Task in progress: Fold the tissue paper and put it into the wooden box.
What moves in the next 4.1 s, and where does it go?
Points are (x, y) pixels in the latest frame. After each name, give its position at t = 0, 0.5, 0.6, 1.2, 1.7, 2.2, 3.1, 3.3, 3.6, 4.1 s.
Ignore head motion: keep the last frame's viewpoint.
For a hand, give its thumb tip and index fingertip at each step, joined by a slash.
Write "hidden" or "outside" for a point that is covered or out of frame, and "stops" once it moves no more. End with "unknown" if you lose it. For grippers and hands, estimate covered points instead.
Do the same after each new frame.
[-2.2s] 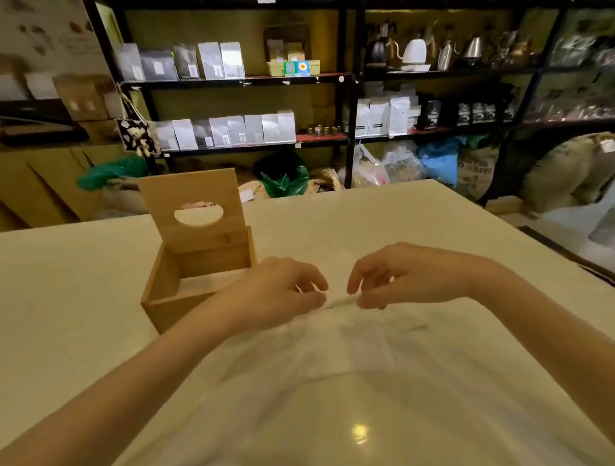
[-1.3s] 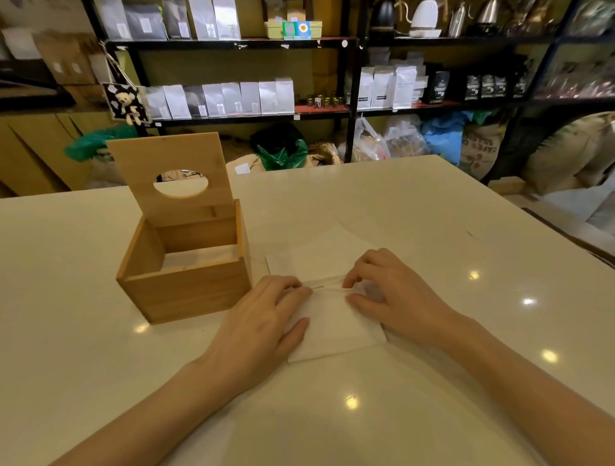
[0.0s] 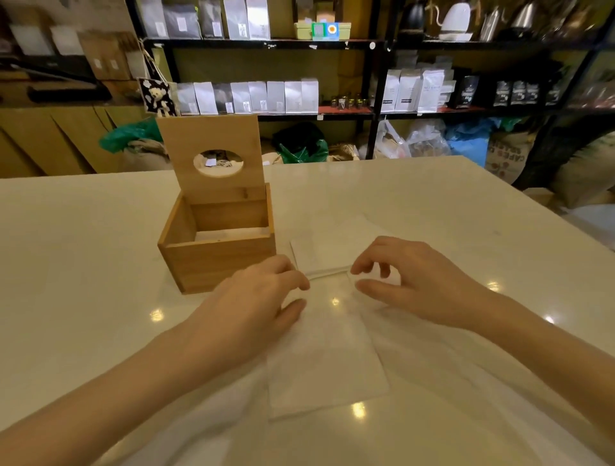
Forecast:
white folded tissue: (327, 252) (327, 252) (327, 252) (347, 252) (347, 286) (325, 355) (308, 363) stops
white folded tissue: (380, 293) (380, 293) (380, 293) (380, 293) (380, 293) (380, 293) (380, 293) (380, 293) (380, 293) (398, 281)
left hand: (315, 293)/(324, 272) (308, 248)/(318, 212) (306, 253)/(315, 218) (317, 234)/(323, 231) (303, 251)/(316, 249) (284, 326)/(294, 324) (383, 241)/(380, 222) (382, 250)/(365, 241) (375, 266)/(355, 275) (378, 262)/(368, 255)
right hand: (354, 279)/(347, 272) (349, 229)/(340, 214) (349, 232)/(339, 220) (351, 214)/(347, 212) (374, 245)/(367, 244) (346, 325)/(349, 325) (421, 232)/(409, 219) (415, 241)/(401, 226) (411, 251)/(400, 244) (409, 251)/(407, 250)

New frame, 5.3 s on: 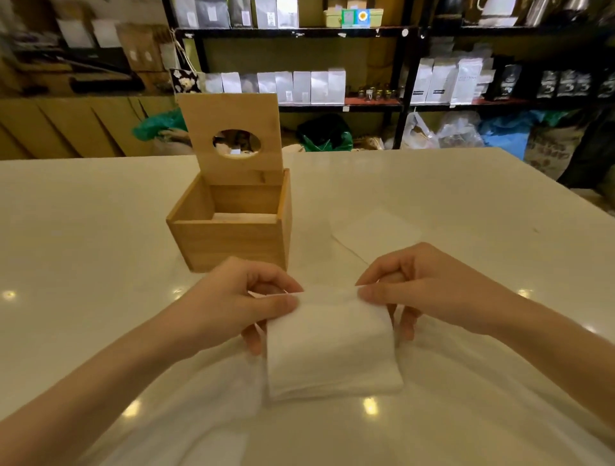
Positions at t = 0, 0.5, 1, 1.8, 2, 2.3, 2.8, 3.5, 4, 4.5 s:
white folded tissue: (377, 234) (377, 234) (377, 234) (377, 234) (377, 234) (380, 244) (395, 227) (339, 349) stops
left hand: (303, 299)/(309, 300) (300, 306)/(307, 307) (306, 311)/(308, 308) (350, 222)/(346, 201) (347, 230)/(346, 226) (350, 224)/(355, 222) (363, 216)/(372, 206) (300, 310)/(308, 315) (290, 310)/(299, 304) (307, 316)/(311, 282)
right hand: (356, 295)/(353, 301) (362, 295)/(361, 300) (362, 309)/(366, 308) (396, 201)/(376, 187) (391, 213)/(371, 203) (398, 214)/(387, 211) (415, 206)/(414, 209) (364, 313)/(370, 328) (364, 319)/(367, 304) (366, 321)/(347, 303)

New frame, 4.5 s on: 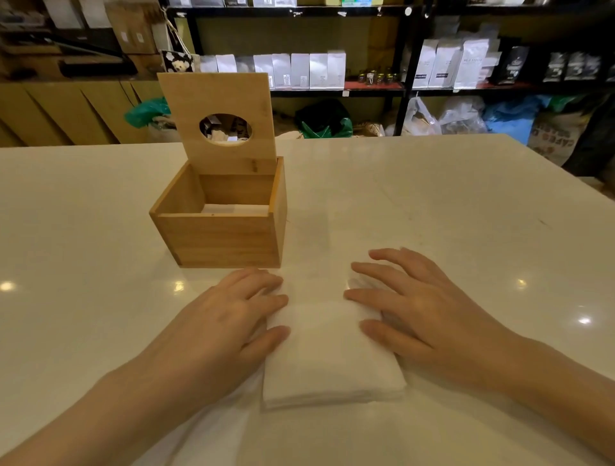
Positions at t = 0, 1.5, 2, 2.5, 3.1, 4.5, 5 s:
wooden tissue box with lid: (222, 192) (222, 192) (222, 192) (222, 192) (222, 192) (222, 192) (231, 204)
white folded tissue: (331, 351) (218, 197) (239, 204) (244, 219) (237, 220) (253, 228) (253, 228)
left hand: (300, 316)/(306, 279) (187, 158)/(182, 158) (209, 185)/(203, 189) (209, 190)/(206, 189) (216, 189)/(219, 189) (194, 155)/(203, 125) (196, 202)/(203, 172)
right hand: (363, 320)/(345, 300) (252, 159)/(251, 161) (261, 171)/(265, 176) (270, 185)/(275, 191) (253, 185)/(242, 191) (241, 170)/(246, 139) (264, 201)/(267, 159)

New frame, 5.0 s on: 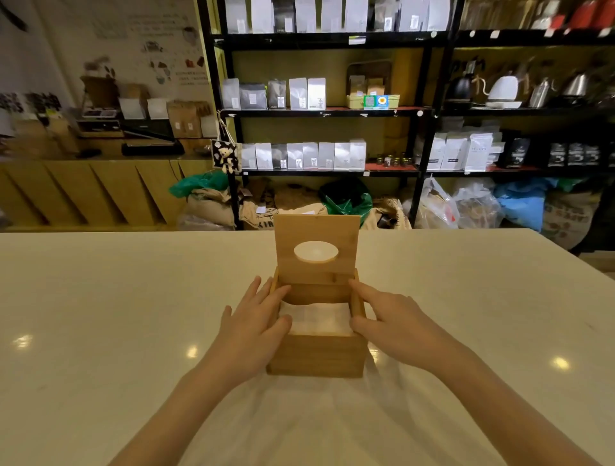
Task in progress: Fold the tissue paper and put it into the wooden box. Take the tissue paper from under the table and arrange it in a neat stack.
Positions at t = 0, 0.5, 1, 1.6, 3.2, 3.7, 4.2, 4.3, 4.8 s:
wooden tissue box with lid: (316, 307) (325, 324) stops
left hand: (289, 306)/(291, 276) (300, 311)/(294, 286) (308, 364)/(286, 276) outside unknown
right hand: (351, 311)/(346, 270) (357, 318)/(354, 281) (408, 354)/(427, 263) outside outside outside outside outside outside

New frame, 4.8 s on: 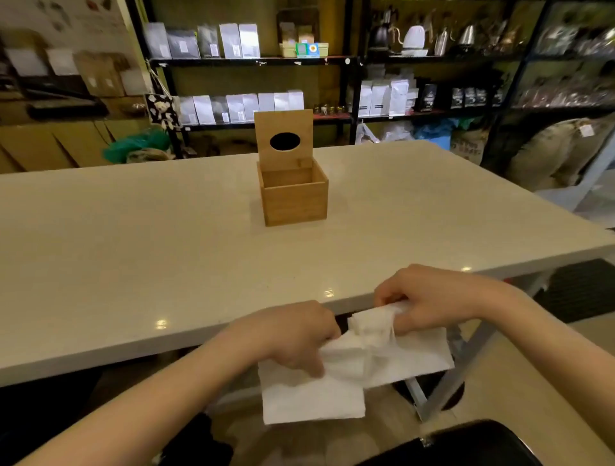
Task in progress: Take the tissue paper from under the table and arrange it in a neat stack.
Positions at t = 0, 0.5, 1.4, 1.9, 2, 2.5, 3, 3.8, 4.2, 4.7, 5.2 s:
stack of white tissues: (313, 382) (295, 264) (298, 234) (298, 234) (298, 234) (298, 234) (298, 234) (298, 234) (298, 234) (298, 234) (293, 253)
stack of white tissues: (402, 346) (390, 247) (380, 187) (389, 151) (394, 156) (388, 190) (383, 215) (382, 240) (378, 249) stops
left hand: (330, 368)/(328, 361) (310, 248)/(314, 247) (373, 224)/(377, 235) (335, 172)/(373, 186) (335, 169)/(374, 180) (339, 160)/(382, 179) (379, 198)/(391, 190) (364, 218)/(370, 206) (365, 208)/(367, 191) (286, 217)/(294, 207) (283, 257)/(284, 234)
right hand: (384, 327)/(380, 326) (377, 224)/(372, 227) (370, 168)/(365, 177) (396, 139)/(373, 140) (399, 144)/(377, 142) (381, 172)/(369, 175) (372, 195)/(359, 189) (392, 214)/(387, 216) (378, 210)/(371, 197) (300, 223)/(285, 210) (301, 249)/(289, 230)

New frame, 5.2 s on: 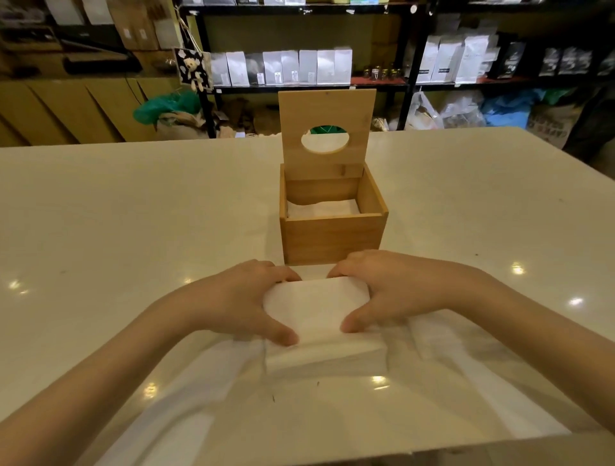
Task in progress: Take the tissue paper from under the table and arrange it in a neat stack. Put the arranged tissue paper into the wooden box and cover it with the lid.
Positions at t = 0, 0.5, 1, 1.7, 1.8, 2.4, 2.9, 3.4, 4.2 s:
stack of white tissues: (322, 325) (325, 319) (447, 216) (463, 281) (464, 288) (464, 301) (465, 306) (478, 308) (374, 114)
stack of white tissues: (452, 331) (452, 331) (452, 331) (452, 331) (452, 331) (464, 353) (465, 358) (476, 348) (373, 180)
left hand: (305, 335)/(311, 285) (310, 315)/(309, 296) (417, 193)/(425, 195) (437, 271)/(442, 248) (442, 276)/(444, 250) (447, 307)/(427, 254) (451, 321)/(437, 278) (458, 322)/(445, 284) (331, 112)/(324, 95)
right hand: (335, 327)/(319, 281) (333, 307)/(335, 286) (483, 167)/(443, 161) (480, 258)/(465, 251) (478, 263)/(464, 254) (497, 311)/(461, 244) (497, 314)/(466, 260) (509, 320)/(480, 269) (416, 124)/(394, 119)

